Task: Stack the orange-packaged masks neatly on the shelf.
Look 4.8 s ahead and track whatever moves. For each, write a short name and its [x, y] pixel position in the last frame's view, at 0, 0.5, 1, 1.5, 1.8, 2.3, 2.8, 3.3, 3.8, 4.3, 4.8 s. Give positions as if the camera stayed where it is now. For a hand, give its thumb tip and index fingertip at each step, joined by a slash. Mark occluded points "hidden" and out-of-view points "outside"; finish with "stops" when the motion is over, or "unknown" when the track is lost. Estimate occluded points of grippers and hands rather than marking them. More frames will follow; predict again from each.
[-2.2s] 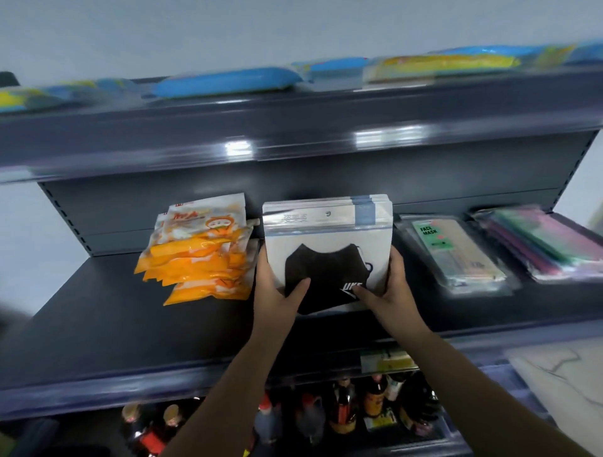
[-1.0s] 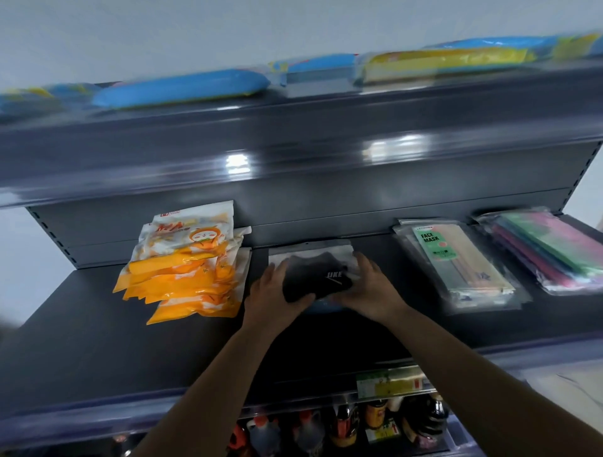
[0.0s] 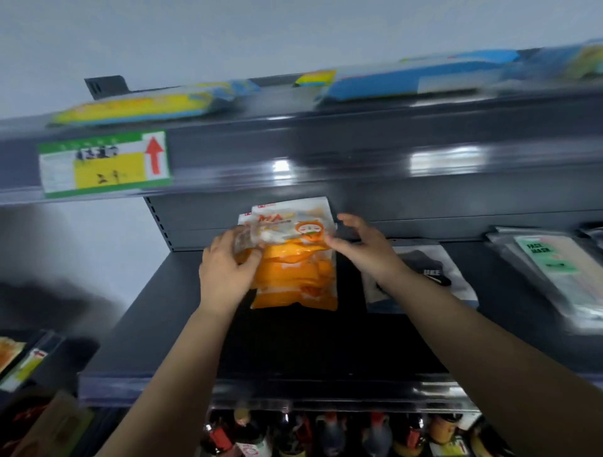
stack of orange mask packets: [290, 254] [295, 256] [296, 256] [288, 261] [276, 250] [273, 279] [270, 280] [268, 280] [268, 281] [267, 284] [273, 289]
left hand: [264, 243]/[245, 228] [258, 225]/[250, 233] [261, 233]/[265, 246] [257, 251]/[260, 244] [243, 273]/[227, 225] [233, 301]/[214, 231] [227, 320]/[226, 271] [231, 312]/[225, 256] [230, 315]/[228, 262] [227, 319]/[212, 252] [231, 318]/[226, 255]
right hand: [325, 236]/[333, 216] [319, 218]/[305, 241] [314, 214]/[318, 243] [298, 249]/[304, 241] [286, 269]/[302, 217] [285, 317]/[301, 230] [265, 317]/[302, 225] [276, 321]/[292, 240] [276, 316]/[302, 224] [270, 333]/[310, 249] [290, 336]/[303, 259]

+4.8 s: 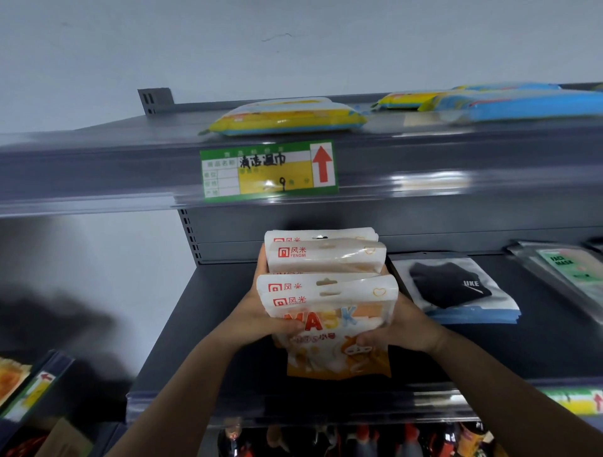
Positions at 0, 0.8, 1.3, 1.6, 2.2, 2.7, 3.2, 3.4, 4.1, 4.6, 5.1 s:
stack of orange mask packets: [329, 301] [325, 293] [326, 295] [319, 275] [309, 273] [301, 245] [301, 245] [310, 284] [307, 281] stops
orange and white mask packet: hidden hidden hidden hidden [312, 277] [314, 315] [317, 244] [314, 223] [303, 244] [308, 242] [305, 247]
left hand: [301, 330]/[282, 266] [311, 307]/[303, 277] [306, 297]/[306, 283] [299, 256]/[298, 250] [295, 266]/[287, 250] [286, 269]/[274, 261] [269, 214]/[255, 209] [263, 252]/[253, 252] [266, 259]/[275, 252] [263, 252]/[272, 261] [285, 268]/[284, 256]
right hand: [360, 347]/[360, 271] [342, 331]/[345, 289] [334, 328]/[345, 281] [324, 283]/[338, 249] [319, 247]/[326, 248] [318, 308]/[364, 257] [337, 263]/[354, 232] [334, 231]/[346, 214] [306, 273]/[301, 237] [306, 270]/[297, 238] [311, 292]/[308, 247]

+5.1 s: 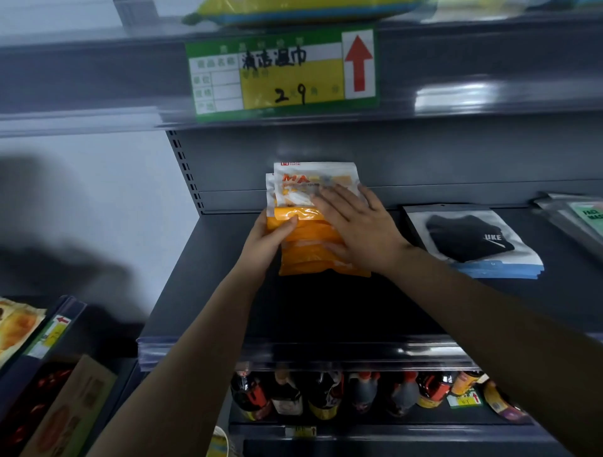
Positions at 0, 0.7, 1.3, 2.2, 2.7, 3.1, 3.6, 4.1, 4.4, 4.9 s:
stack of orange mask packets: [314, 232] [316, 232] [318, 226] [324, 227] [325, 226] [325, 222] [325, 222] [328, 219] stops
orange and white mask packet: [316, 195] [315, 194] [319, 194] [325, 194] [326, 193] [328, 192] [328, 192] [331, 189] stops
left hand: [294, 217]/[293, 205] [297, 214]/[289, 194] [297, 215]/[291, 197] [295, 210]/[286, 190] [295, 211]/[294, 194] [295, 212]/[296, 197] [282, 189]/[302, 200] [297, 194]/[269, 173] [333, 262]/[341, 203] [327, 254]/[336, 200]
right hand: [322, 243]/[319, 194] [333, 234]/[333, 187] [332, 275]/[318, 263] [333, 300]/[318, 271] [335, 291]/[310, 269] [346, 253]/[329, 236] [382, 183]/[348, 199] [391, 191]/[403, 174] [366, 277]/[348, 258] [372, 292]/[349, 269]

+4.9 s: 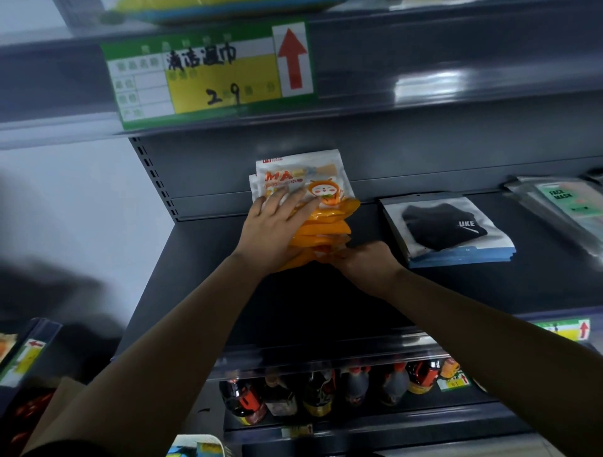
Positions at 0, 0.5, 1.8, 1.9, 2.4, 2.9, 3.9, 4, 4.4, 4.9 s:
left hand: [306, 254]/[310, 198] [311, 250]/[309, 195] [262, 191]/[272, 200] [255, 185]/[267, 195] [256, 162]/[281, 180] [246, 210]/[267, 218] [273, 237]/[267, 221] [268, 234]/[269, 226] [273, 227]/[264, 210] [274, 225]/[250, 207]
right hand: [353, 287]/[329, 267] [319, 265]/[316, 256] [349, 179]/[317, 194] [351, 173]/[319, 193] [343, 146]/[311, 171] [362, 194]/[322, 215] [332, 217]/[327, 207] [327, 230]/[330, 211] [327, 231]/[330, 218] [324, 232]/[332, 212]

